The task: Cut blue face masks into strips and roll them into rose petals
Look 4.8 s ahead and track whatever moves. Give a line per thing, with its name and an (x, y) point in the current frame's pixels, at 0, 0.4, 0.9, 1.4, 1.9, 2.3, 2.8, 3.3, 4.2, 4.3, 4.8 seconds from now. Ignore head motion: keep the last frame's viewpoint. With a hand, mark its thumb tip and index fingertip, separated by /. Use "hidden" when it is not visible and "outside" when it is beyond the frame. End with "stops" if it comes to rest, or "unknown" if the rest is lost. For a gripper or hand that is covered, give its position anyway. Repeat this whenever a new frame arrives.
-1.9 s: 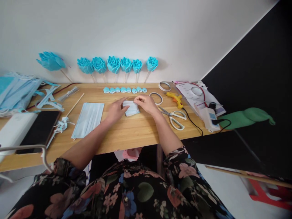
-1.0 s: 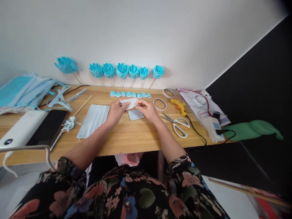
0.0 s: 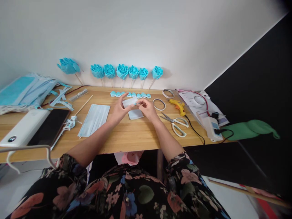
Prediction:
small blue-white face mask piece: (130, 102) (132, 104) (132, 104) (132, 103) (132, 108) (132, 117) stops
thin white tape roll: (159, 105) (159, 105) (159, 105) (159, 105) (154, 105) (151, 104) (141, 107) (135, 99) (140, 101) (141, 101) (144, 105)
white-handled scissors: (175, 123) (175, 123) (175, 123) (175, 123) (175, 123) (175, 123) (175, 123) (174, 123) (145, 120) stops
left hand: (134, 105)/(128, 94) (132, 107)/(130, 95) (132, 103)/(128, 92) (133, 104)/(130, 110) (133, 106)/(128, 112) (129, 101)/(131, 100) (136, 108)/(136, 109) (129, 96)/(131, 104) (133, 101)/(136, 109) (134, 103)/(136, 110) (135, 107)/(138, 109)
right hand: (135, 104)/(136, 105) (134, 107)/(135, 95) (132, 108)/(132, 98) (135, 104)/(133, 102) (149, 95)/(147, 96) (153, 108)/(153, 110) (156, 107)/(153, 102) (175, 127)/(174, 120) (145, 119)/(136, 119) (145, 118)/(136, 117) (145, 117)/(136, 114)

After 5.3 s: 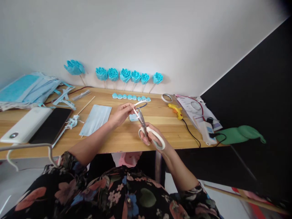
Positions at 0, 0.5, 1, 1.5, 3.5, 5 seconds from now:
right hand: (147, 133)/(139, 127) (147, 130)/(140, 126) (146, 129)/(138, 125) (145, 125)/(137, 121) (145, 127)/(138, 124) (148, 134)/(141, 130)

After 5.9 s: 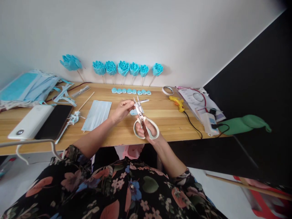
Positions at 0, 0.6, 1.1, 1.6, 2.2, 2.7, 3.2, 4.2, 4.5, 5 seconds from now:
thin white tape roll: (142, 102) (144, 98) (141, 99) (139, 97) (142, 99) (142, 98) (146, 102) (162, 107) stops
white-handled scissors: (143, 121) (142, 123) (145, 128) (143, 127) (142, 122) (141, 121) (132, 130) (178, 139) (162, 124) (165, 123)
left hand: (134, 102)/(132, 109) (136, 103)/(136, 108) (134, 100)/(133, 105) (131, 95)/(131, 101) (135, 99)/(136, 99) (136, 100)/(137, 99) (138, 104)/(141, 102) (139, 97)/(143, 93) (129, 100)/(132, 97) (126, 103)/(129, 103)
right hand: (145, 119)/(136, 118) (146, 118)/(136, 120) (148, 127)/(140, 124) (146, 126)/(140, 123) (145, 119)/(137, 119) (143, 113)/(135, 116) (135, 126)/(126, 123) (178, 130)/(170, 132) (167, 118)/(168, 123) (134, 104)/(136, 103)

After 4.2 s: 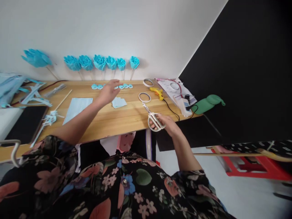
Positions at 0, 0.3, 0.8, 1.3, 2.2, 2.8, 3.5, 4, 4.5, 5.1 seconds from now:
small blue-white face mask piece: (118, 102) (118, 102) (116, 101) (112, 97) (109, 96) (108, 94) (102, 92) (104, 94) (106, 93) (107, 94)
white-handled scissors: (152, 117) (142, 110) stops
left hand: (120, 90)/(124, 85) (110, 94)/(114, 91) (108, 98)/(112, 97) (115, 100)/(115, 93) (112, 96)/(112, 93) (109, 92)/(108, 98) (109, 92)/(108, 95) (111, 94)/(110, 98) (112, 96)/(111, 93) (111, 97)/(110, 89)
right hand: (157, 113)/(151, 118) (148, 106)/(150, 111) (117, 98)/(119, 97) (114, 99)/(114, 96) (113, 94)/(115, 97) (114, 94)/(115, 96) (118, 91)/(115, 88) (114, 96)/(115, 97) (114, 95)/(113, 92) (112, 98)/(110, 91)

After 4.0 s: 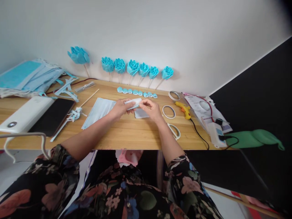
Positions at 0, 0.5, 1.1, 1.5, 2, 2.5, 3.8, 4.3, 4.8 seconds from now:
small blue-white face mask piece: (134, 103) (135, 102) (135, 103) (138, 98) (134, 99) (132, 99) (134, 100) (135, 99) (137, 98)
left hand: (138, 102)/(134, 106) (139, 105)/(136, 101) (136, 105)/(136, 96) (138, 102)/(136, 105) (134, 100)/(133, 104) (134, 101)/(133, 104) (136, 102)/(132, 107) (138, 103)/(132, 109) (139, 103)/(134, 109)
right hand: (139, 105)/(139, 105) (140, 104)/(139, 99) (137, 106)/(135, 98) (138, 104)/(137, 95) (138, 104)/(137, 94) (139, 106)/(130, 104) (136, 106)/(135, 107) (138, 103)/(139, 103) (139, 102)/(138, 95)

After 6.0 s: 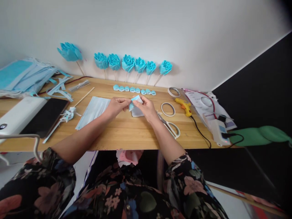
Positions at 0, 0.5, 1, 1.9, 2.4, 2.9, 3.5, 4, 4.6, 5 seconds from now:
right hand: (132, 101)/(133, 99) (137, 104)/(133, 103) (137, 104)/(132, 104) (132, 102)/(134, 106) (135, 101)/(139, 106) (134, 100)/(135, 102) (137, 97)/(136, 99) (134, 102)/(136, 105) (134, 100)/(134, 101) (135, 99)/(138, 104)

